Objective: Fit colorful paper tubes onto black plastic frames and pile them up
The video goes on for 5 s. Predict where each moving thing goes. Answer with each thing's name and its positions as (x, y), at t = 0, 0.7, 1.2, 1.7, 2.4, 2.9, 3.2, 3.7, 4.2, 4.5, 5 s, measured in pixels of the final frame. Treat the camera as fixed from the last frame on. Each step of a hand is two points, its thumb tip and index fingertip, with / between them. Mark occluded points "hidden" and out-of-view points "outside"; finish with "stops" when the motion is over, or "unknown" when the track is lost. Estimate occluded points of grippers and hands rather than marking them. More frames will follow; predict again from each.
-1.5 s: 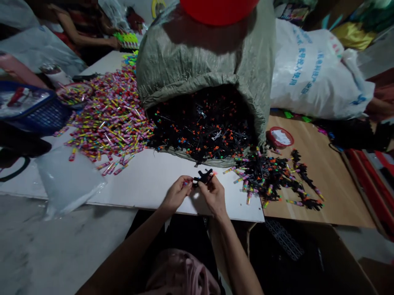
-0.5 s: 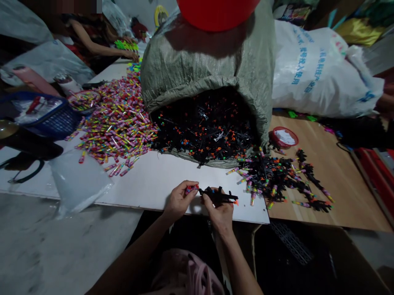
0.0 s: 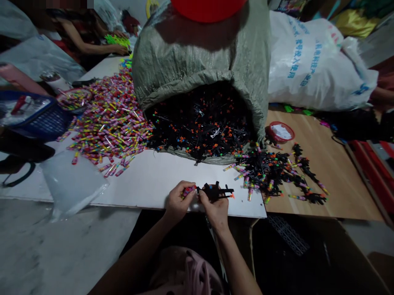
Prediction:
black plastic frame with orange tip: (215, 192) (224, 178) hidden hidden hidden hidden hidden hidden hidden hidden hidden
black plastic frame with orange tip: hidden hidden hidden (200, 169) (207, 181) (214, 186) (213, 189) (216, 187) hidden hidden hidden
pink and yellow paper tube: (189, 190) (201, 186) hidden hidden hidden hidden hidden hidden hidden hidden hidden
pink and yellow paper tube: hidden (191, 194) (187, 173) (189, 169) (188, 179) (192, 183) (192, 185) (193, 186) hidden hidden hidden
left hand: (193, 190)/(195, 186) (194, 190)/(198, 182) (195, 172)/(193, 167) (196, 170)/(193, 167) (193, 180)/(192, 176) (195, 181)/(197, 179) (195, 185)/(198, 182) (194, 187)/(199, 180) (190, 184)/(193, 173) (185, 188)/(190, 181) (137, 150)/(142, 147)
right hand: (200, 190)/(200, 191) (216, 179)/(215, 182) (231, 150)/(230, 142) (203, 174)/(196, 170) (199, 179)/(200, 179) (198, 185)/(202, 183) (199, 185)/(202, 185) (200, 186)/(202, 187) (233, 162)/(235, 159) (218, 146)/(219, 137) (204, 172)/(198, 165)

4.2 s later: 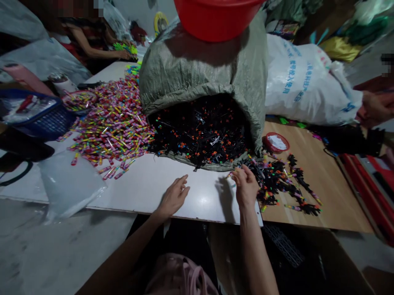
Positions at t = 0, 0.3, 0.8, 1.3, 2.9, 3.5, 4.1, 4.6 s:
black plastic frame with orange tip: hidden hidden (203, 178) (210, 191) (203, 189) (209, 193) (213, 193) hidden
pink and yellow paper tube: hidden hidden hidden hidden hidden (185, 191) (193, 208) hidden
left hand: (188, 190)/(191, 178) (183, 194)/(188, 187) (136, 154)/(141, 151) (136, 157)/(141, 152) unknown
right hand: (231, 169)/(232, 166) (216, 153)/(217, 144) (202, 178)/(197, 171) (214, 194)/(214, 187) (194, 191)/(195, 185) (198, 194)/(200, 188) (202, 195)/(203, 192) (243, 181)/(249, 180)

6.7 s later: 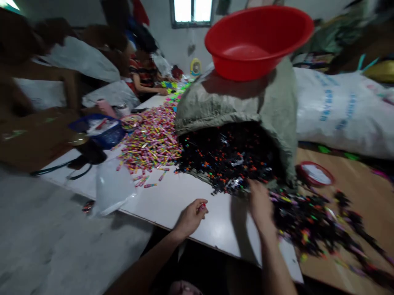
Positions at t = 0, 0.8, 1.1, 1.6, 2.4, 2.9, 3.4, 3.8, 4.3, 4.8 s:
black plastic frame with orange tip: hidden hidden (216, 209) (234, 221) hidden hidden hidden hidden hidden hidden
black plastic frame with green tip: hidden hidden hidden hidden hidden (213, 206) (205, 208) (210, 202) (226, 211) (229, 217)
pink and yellow paper tube: (202, 207) (197, 199) (206, 217) (209, 210) hidden hidden hidden hidden hidden hidden
pink and yellow paper tube: hidden hidden hidden hidden hidden hidden hidden (176, 177) (201, 205) (206, 209)
left hand: (206, 210)/(208, 202) (205, 200)/(203, 196) (207, 219)/(211, 208) (212, 213)/(213, 207) (207, 220)/(210, 211) (164, 178)/(166, 173) (158, 172)/(163, 171) (178, 180)/(178, 182) (208, 207)/(207, 205) (209, 210)/(210, 207)
right hand: (250, 194)/(247, 182) (225, 205)/(222, 193) (224, 212)/(217, 207) (216, 214)/(219, 213) (282, 211)/(292, 206) (226, 207)/(228, 199) (219, 212)/(210, 207) (216, 212)/(210, 202) (214, 208)/(217, 207) (216, 213)/(216, 211)

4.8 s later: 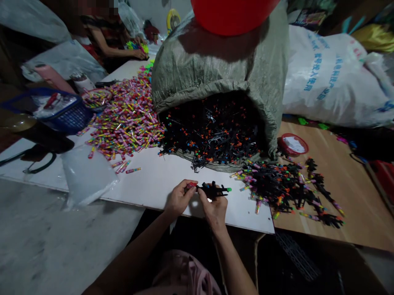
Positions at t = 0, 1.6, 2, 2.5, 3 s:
black plastic frame with orange tip: hidden (214, 178) (213, 189) (217, 190) hidden
pink and yellow paper tube: hidden (188, 181) (193, 185) (197, 191) hidden
left hand: (195, 187)/(196, 184) (194, 182)/(195, 179) (195, 185)/(201, 179) (200, 194)/(204, 185) (148, 173)/(154, 165)
right hand: (201, 189)/(202, 187) (200, 180)/(200, 182) (200, 187)/(201, 185) (201, 190)/(202, 194) (237, 176)/(235, 176)

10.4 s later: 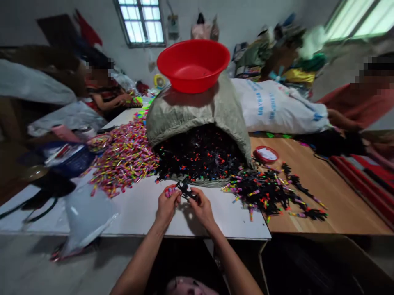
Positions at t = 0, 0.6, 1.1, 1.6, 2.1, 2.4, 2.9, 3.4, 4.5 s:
black plastic frame with orange tip: (187, 192) (193, 191) (208, 200) (209, 203) (206, 205) (218, 193) hidden hidden hidden
black plastic frame: hidden hidden hidden hidden hidden hidden hidden (181, 185) (190, 199)
pink and yellow paper tube: (171, 192) (173, 195) (182, 200) (186, 205) (189, 218) (202, 206) hidden hidden hidden
pink and yellow paper tube: hidden hidden hidden hidden hidden (186, 213) (187, 207) (167, 200) (176, 193)
left hand: (180, 189)/(175, 186) (182, 189)/(179, 192) (190, 197)/(188, 196) (193, 204)/(192, 202) (193, 216)/(194, 214) (192, 208)/(193, 207) (197, 206)/(195, 201) (174, 192)/(172, 194) (186, 190)/(182, 194)
right hand: (189, 200)/(188, 190) (191, 200)/(193, 189) (194, 201)/(194, 199) (196, 203)/(197, 202) (194, 210)/(195, 210) (214, 197)/(216, 200) (210, 172)/(206, 165) (185, 191)/(179, 179) (194, 207)/(187, 199)

